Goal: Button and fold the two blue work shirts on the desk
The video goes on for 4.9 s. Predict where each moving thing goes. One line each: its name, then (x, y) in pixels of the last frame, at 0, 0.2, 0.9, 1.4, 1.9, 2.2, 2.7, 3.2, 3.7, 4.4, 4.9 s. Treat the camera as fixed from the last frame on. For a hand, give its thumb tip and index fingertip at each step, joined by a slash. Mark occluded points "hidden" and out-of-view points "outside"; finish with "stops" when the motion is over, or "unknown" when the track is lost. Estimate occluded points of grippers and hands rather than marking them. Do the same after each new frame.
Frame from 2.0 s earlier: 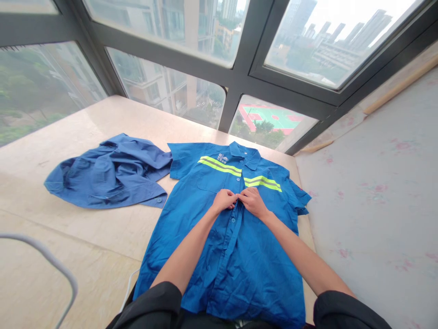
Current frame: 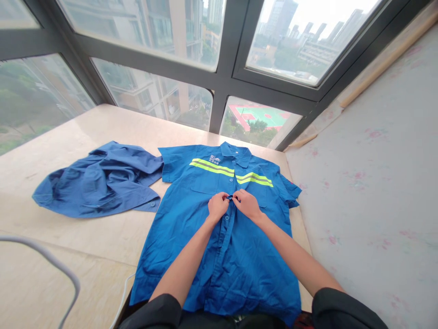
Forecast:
blue work shirt with yellow reflective stripes: (227, 219) (227, 220) (226, 219) (229, 218) (226, 221) (225, 221) (225, 221) (228, 209) stops
left hand: (227, 200)/(229, 197) (227, 200)/(230, 197) (227, 195)/(228, 197) (229, 210)/(232, 204) (232, 231)/(226, 205) (229, 234)/(224, 206) (234, 190)/(229, 186) (236, 180)/(231, 179) (232, 180)/(232, 182) (227, 179)/(229, 179) (234, 182)/(233, 180)
right hand: (234, 197)/(234, 200) (232, 200)/(233, 207) (230, 199)/(231, 203) (238, 199)/(237, 196) (245, 206)/(248, 194) (245, 206)/(248, 194) (249, 202)/(248, 197) (235, 174)/(234, 160) (242, 170)/(238, 162) (230, 178)/(223, 176) (239, 184)/(231, 181)

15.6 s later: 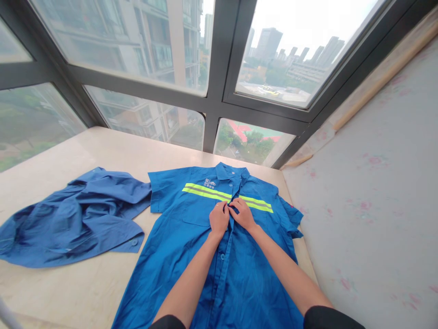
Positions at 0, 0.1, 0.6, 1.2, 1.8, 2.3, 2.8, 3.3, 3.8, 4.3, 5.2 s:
blue work shirt with yellow reflective stripes: (224, 242) (225, 242) (226, 242) (226, 243) (228, 249) (226, 254) (227, 263) (228, 253) (229, 264) stops
left hand: (225, 206)/(228, 202) (226, 206)/(227, 202) (225, 206)/(227, 203) (225, 207)/(228, 204) (230, 219)/(230, 207) (230, 243)/(229, 224) (233, 245)/(229, 223) (217, 212)/(212, 199) (213, 211)/(209, 197) (211, 213)/(208, 200) (211, 222)/(208, 207)
right hand: (230, 207)/(228, 207) (230, 207)/(228, 207) (229, 207)/(228, 206) (231, 207)/(230, 209) (234, 202)/(231, 202) (231, 208)/(230, 200) (237, 214)/(242, 204) (236, 215)/(242, 204) (237, 215)/(241, 204) (238, 217)/(242, 206) (239, 225)/(243, 212)

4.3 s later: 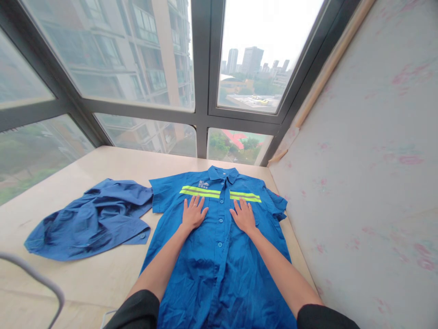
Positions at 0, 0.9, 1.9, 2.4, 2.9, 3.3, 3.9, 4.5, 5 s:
blue work shirt with yellow reflective stripes: (220, 233) (220, 233) (220, 233) (220, 233) (220, 233) (220, 233) (218, 242) stops
right hand: (231, 210)/(234, 200) (232, 216)/(236, 206) (233, 217)/(236, 206) (233, 217)/(236, 206) (233, 217)/(236, 206) (232, 216)/(236, 206) (234, 206)/(235, 208) (227, 196)/(222, 188) (227, 190)/(222, 184)

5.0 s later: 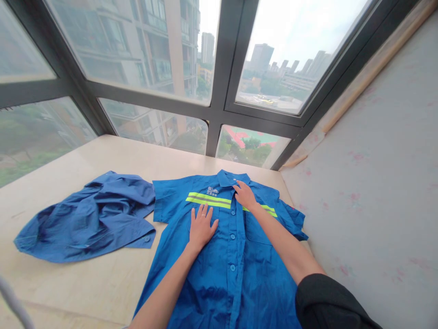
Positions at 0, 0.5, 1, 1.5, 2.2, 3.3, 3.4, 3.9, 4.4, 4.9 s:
blue work shirt with yellow reflective stripes: (233, 251) (231, 253) (231, 250) (232, 243) (233, 239) stops
left hand: (217, 220)/(213, 207) (218, 210)/(214, 209) (232, 191)/(232, 191) stops

